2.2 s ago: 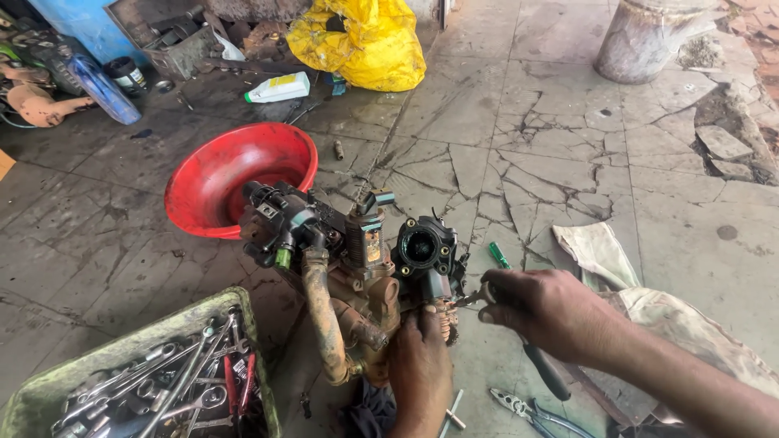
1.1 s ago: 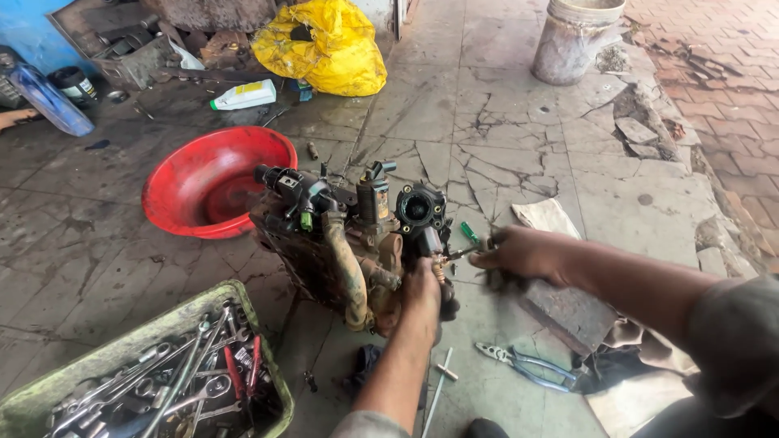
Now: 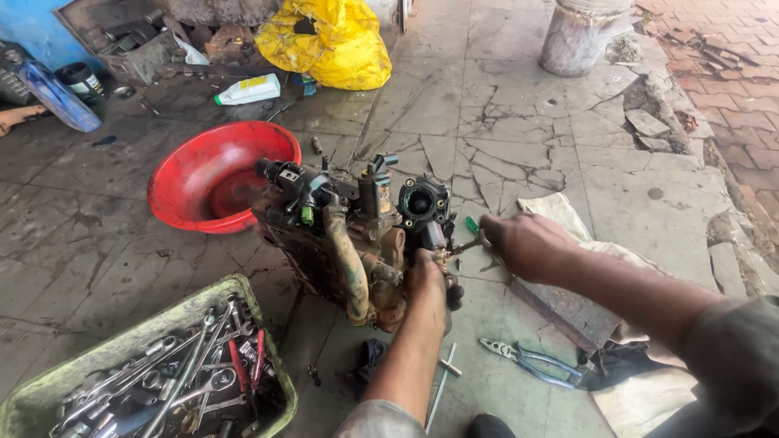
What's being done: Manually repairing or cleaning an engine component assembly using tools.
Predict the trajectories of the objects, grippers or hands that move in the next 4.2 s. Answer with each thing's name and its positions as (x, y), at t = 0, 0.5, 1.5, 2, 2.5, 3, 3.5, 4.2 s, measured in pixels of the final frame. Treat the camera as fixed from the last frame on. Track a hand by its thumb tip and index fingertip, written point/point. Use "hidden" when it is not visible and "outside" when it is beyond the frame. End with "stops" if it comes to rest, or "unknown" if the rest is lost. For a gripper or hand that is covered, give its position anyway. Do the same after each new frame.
ratchet wrench with black grip and socket extension: (497, 247) (499, 267) (488, 261) (492, 265) (497, 247) (504, 256) (503, 258) (501, 248)
left hand: (426, 248)/(444, 261) (428, 249)/(444, 265) (431, 249)/(447, 267) (432, 250)/(446, 268) (432, 251)/(449, 271) (432, 252)/(448, 273) (438, 254)/(445, 263) (442, 259)/(444, 260)
right hand: (485, 247)/(489, 237) (474, 248)/(479, 254) (478, 253)/(481, 249) (482, 260)/(488, 253) (485, 247)/(488, 248) (486, 251)/(481, 236) (493, 234)/(484, 229) (489, 246)/(484, 238)

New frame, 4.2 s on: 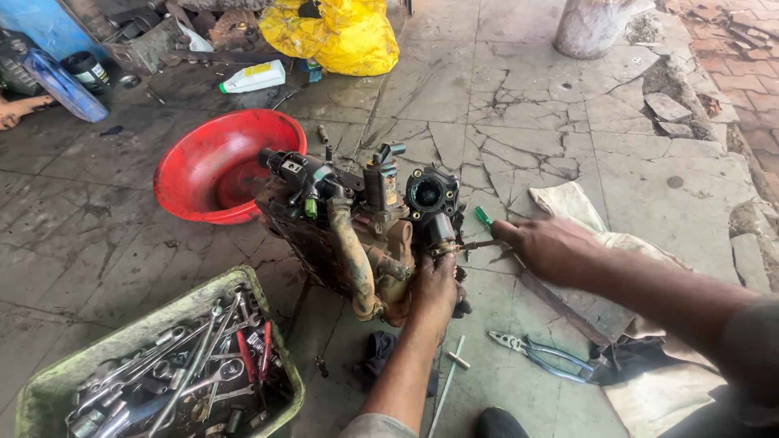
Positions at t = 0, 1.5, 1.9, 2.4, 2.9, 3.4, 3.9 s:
ratchet wrench with black grip and socket extension: (511, 247) (512, 252) (507, 247) (508, 273) (506, 248) (505, 266) (511, 259)
left hand: (450, 258)/(451, 259) (448, 258)/(451, 263) (444, 254)/(446, 260) (441, 253)/(447, 259) (442, 255)/(449, 262) (439, 260)/(434, 257) (438, 256)/(434, 260)
right hand: (499, 245)/(493, 237) (501, 244)/(499, 233) (491, 249)/(501, 255) (495, 253)/(497, 249) (493, 258)/(500, 255) (494, 270)/(497, 269) (494, 272)/(488, 254)

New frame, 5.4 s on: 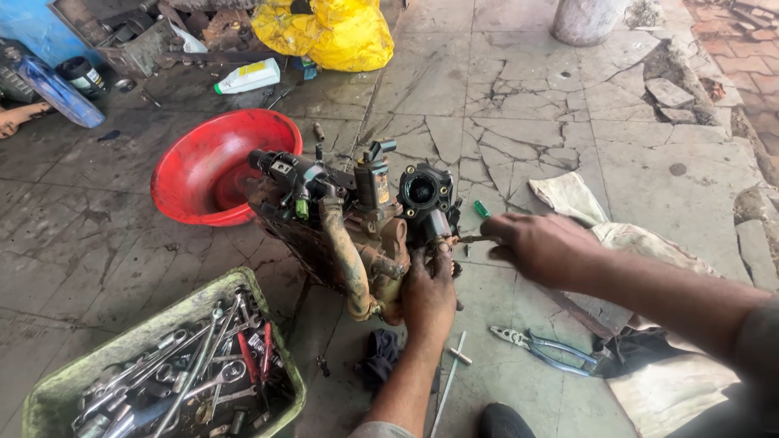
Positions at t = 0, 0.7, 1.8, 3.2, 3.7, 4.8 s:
ratchet wrench with black grip and socket extension: (508, 243) (498, 240) (509, 265) (503, 250) (523, 303) (524, 292)
left hand: (446, 246)/(438, 246) (447, 248)/(440, 248) (448, 248)/(435, 248) (436, 263)/(429, 247) (439, 257)/(434, 246) (455, 251)/(449, 262)
right hand: (487, 257)/(494, 243) (486, 253)/(485, 242) (481, 244)/(481, 252) (476, 260)/(477, 250) (477, 266)/(479, 264) (525, 265)/(493, 254)

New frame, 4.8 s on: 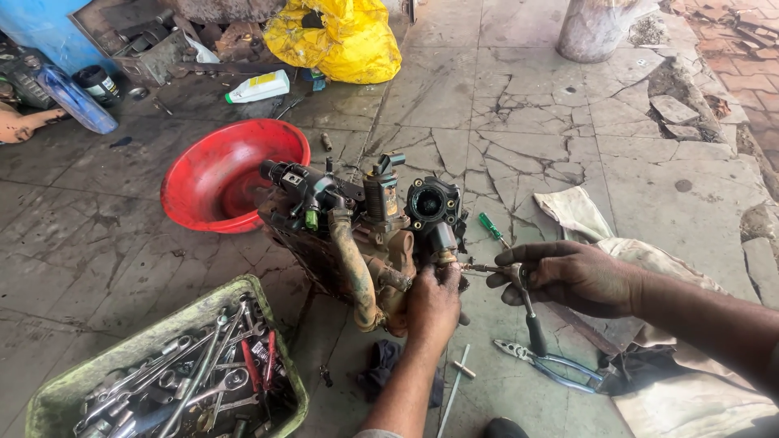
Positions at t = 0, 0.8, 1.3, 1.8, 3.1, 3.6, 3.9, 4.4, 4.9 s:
ratchet wrench with black grip and socket extension: (527, 303) (531, 301) (516, 274) (514, 267) (500, 278) (504, 297) (491, 302) (491, 305) (495, 299)
left hand: (459, 261)/(453, 272) (456, 261)/(452, 273) (459, 262)/(454, 271) (461, 263)/(457, 275) (444, 262)/(440, 260) (456, 272)/(467, 273) (455, 269)/(465, 272) (462, 277)/(462, 280) (457, 278)/(465, 278)
right hand: (529, 276)/(497, 264) (516, 284)/(486, 261) (514, 279)/(491, 254) (507, 279)/(500, 263) (484, 293)/(471, 281) (476, 324)/(473, 311) (472, 322)/(469, 304) (478, 322)/(468, 300) (485, 316)/(497, 308)

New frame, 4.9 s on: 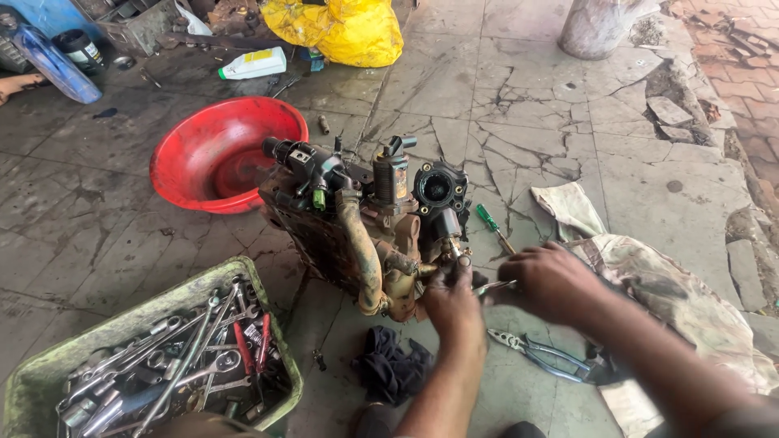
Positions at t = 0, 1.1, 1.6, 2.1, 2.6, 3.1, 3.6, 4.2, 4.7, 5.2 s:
ratchet wrench with black grip and socket extension: (502, 285) (500, 292) (490, 293) (496, 290) (511, 287) (499, 288) (496, 282) (502, 279) (497, 267) (514, 300)
left hand: (464, 263)/(471, 263) (466, 265)/(468, 264) (462, 263)/(468, 267) (461, 261)/(465, 262) (464, 262)/(467, 259) (464, 262)/(469, 261) (461, 256)/(469, 258) (470, 249)/(473, 264) (471, 245)/(484, 269) (476, 266)/(487, 276)
right hand: (491, 301)/(503, 293) (487, 314)/(487, 299) (478, 311)/(481, 294) (513, 303)/(495, 271) (519, 280)/(518, 277) (488, 294)/(491, 286) (479, 302)/(496, 290) (496, 285)/(512, 287) (494, 283)/(515, 288) (501, 252)/(505, 260)

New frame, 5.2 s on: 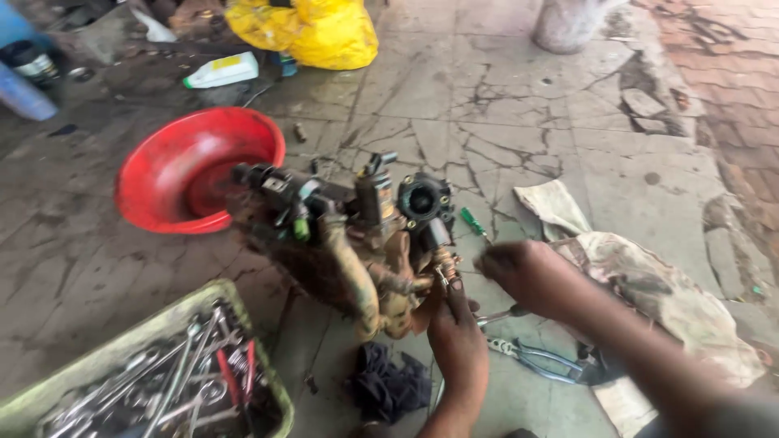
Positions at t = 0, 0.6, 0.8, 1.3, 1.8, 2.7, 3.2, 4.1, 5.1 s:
ratchet wrench with black grip and socket extension: (497, 316) (428, 353) (428, 355) (433, 357) (432, 365) (455, 425) (463, 434) (464, 435) (482, 310)
left hand: (455, 285)/(468, 293) (421, 337)/(441, 367) (425, 340)/(445, 373) (427, 341)/(439, 367) (436, 358)/(440, 373) (460, 414)/(446, 418) (450, 411)/(438, 414) (453, 409)/(439, 414) (445, 288)/(457, 290)
right hand: (479, 270)/(484, 277) (425, 269)/(436, 270) (430, 269)/(439, 268) (426, 265)/(439, 265) (424, 261)/(437, 261) (420, 258)/(433, 260) (419, 263)/(437, 257) (422, 264)/(434, 261) (470, 319)/(465, 308)

